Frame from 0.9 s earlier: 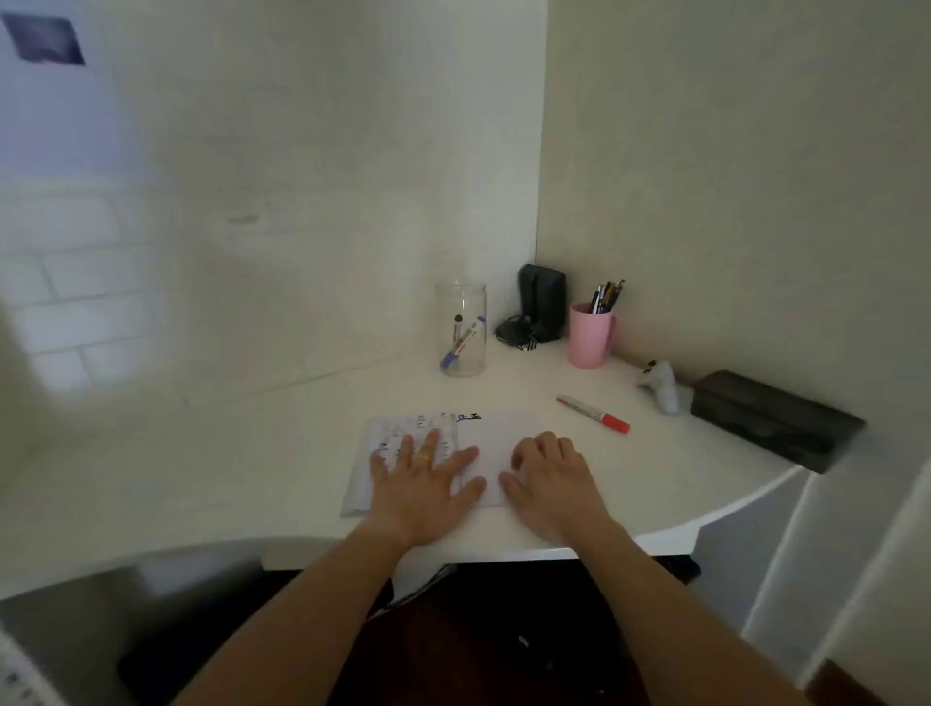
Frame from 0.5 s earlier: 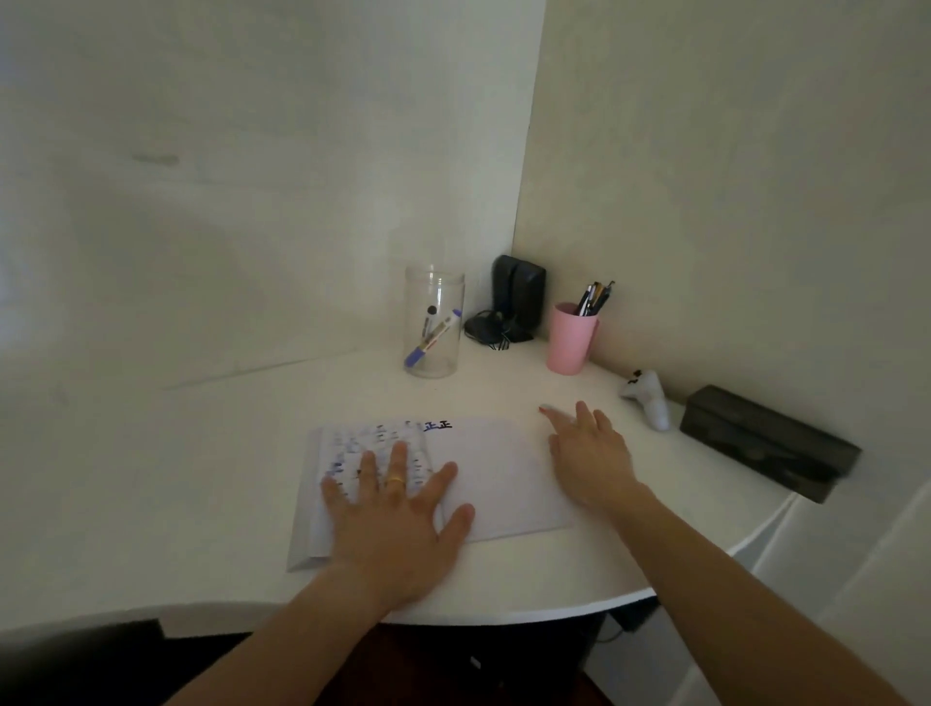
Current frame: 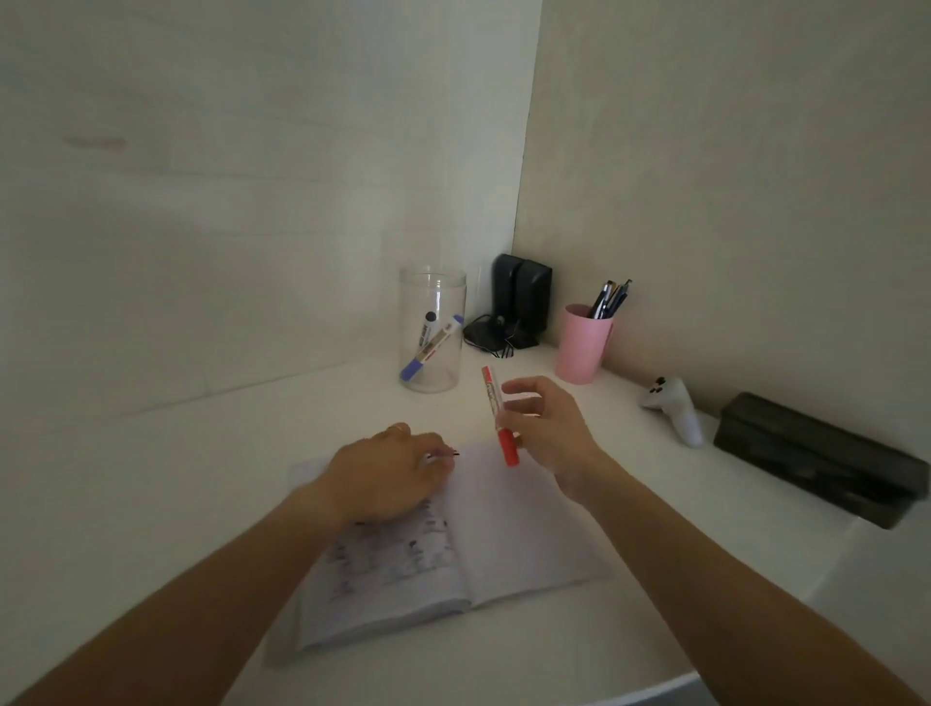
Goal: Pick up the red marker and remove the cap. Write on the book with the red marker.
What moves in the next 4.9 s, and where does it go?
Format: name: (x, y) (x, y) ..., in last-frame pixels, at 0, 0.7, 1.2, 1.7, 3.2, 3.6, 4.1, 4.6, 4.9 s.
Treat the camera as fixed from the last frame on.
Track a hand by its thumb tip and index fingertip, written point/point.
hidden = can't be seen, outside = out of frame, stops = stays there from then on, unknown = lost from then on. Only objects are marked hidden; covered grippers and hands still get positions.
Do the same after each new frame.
red marker with white barrel: (498, 409) (498, 402) (504, 399) (532, 393) (518, 422) (519, 420) (514, 421) (521, 419) (535, 408)
red marker cap: (508, 447) (452, 408) (454, 409) (446, 416) (417, 411) stops
left hand: (451, 451)/(451, 453) (456, 414)/(446, 432) (453, 405)/(437, 436) (446, 402)/(427, 443) (458, 463)/(435, 432) stops
right hand: (503, 418)/(502, 393) (472, 389)/(460, 413) (476, 384)/(464, 409) (505, 374)/(497, 395) (489, 432)/(484, 435) (491, 429)/(487, 432) (488, 432)/(482, 434) (491, 426)/(490, 432) (500, 416)/(501, 414)

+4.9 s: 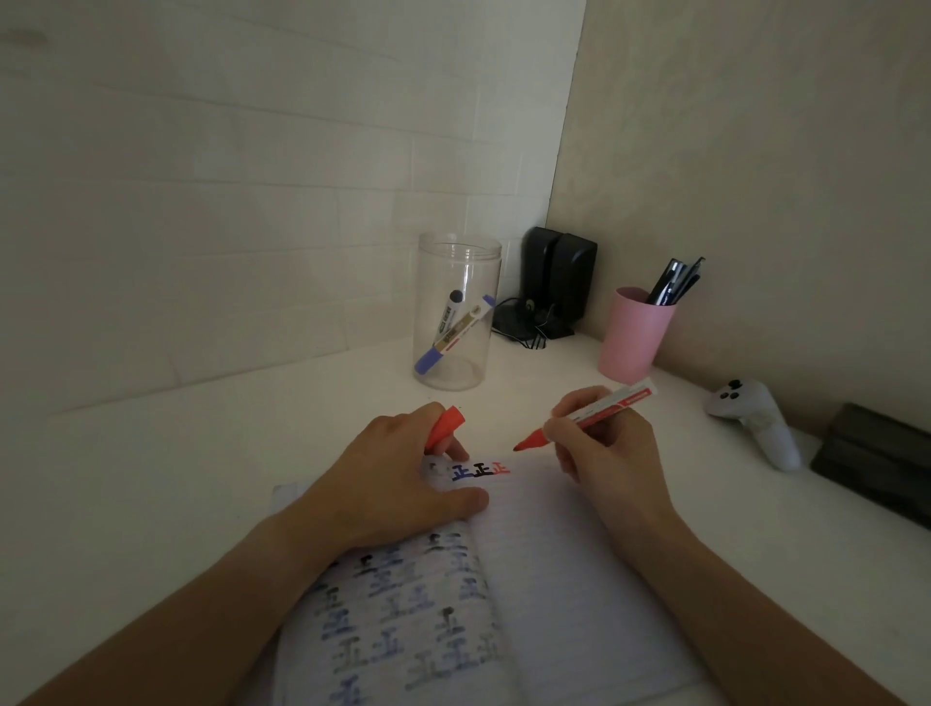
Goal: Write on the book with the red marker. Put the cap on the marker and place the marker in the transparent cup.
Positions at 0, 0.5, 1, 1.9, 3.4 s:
red marker with white barrel: (588, 416) (556, 412) (540, 420) (520, 413) (436, 314)
red marker cap: (445, 426) (453, 426) (464, 432) (458, 430) hidden
left hand: (492, 491)/(463, 450) (455, 425)/(442, 451) (472, 443)/(471, 432) (472, 434)/(455, 438) (410, 426)/(391, 433)
right hand: (549, 428)/(551, 426) (544, 413)/(529, 405) (528, 431)/(517, 413) (546, 407)/(541, 385) (488, 247)/(491, 232)

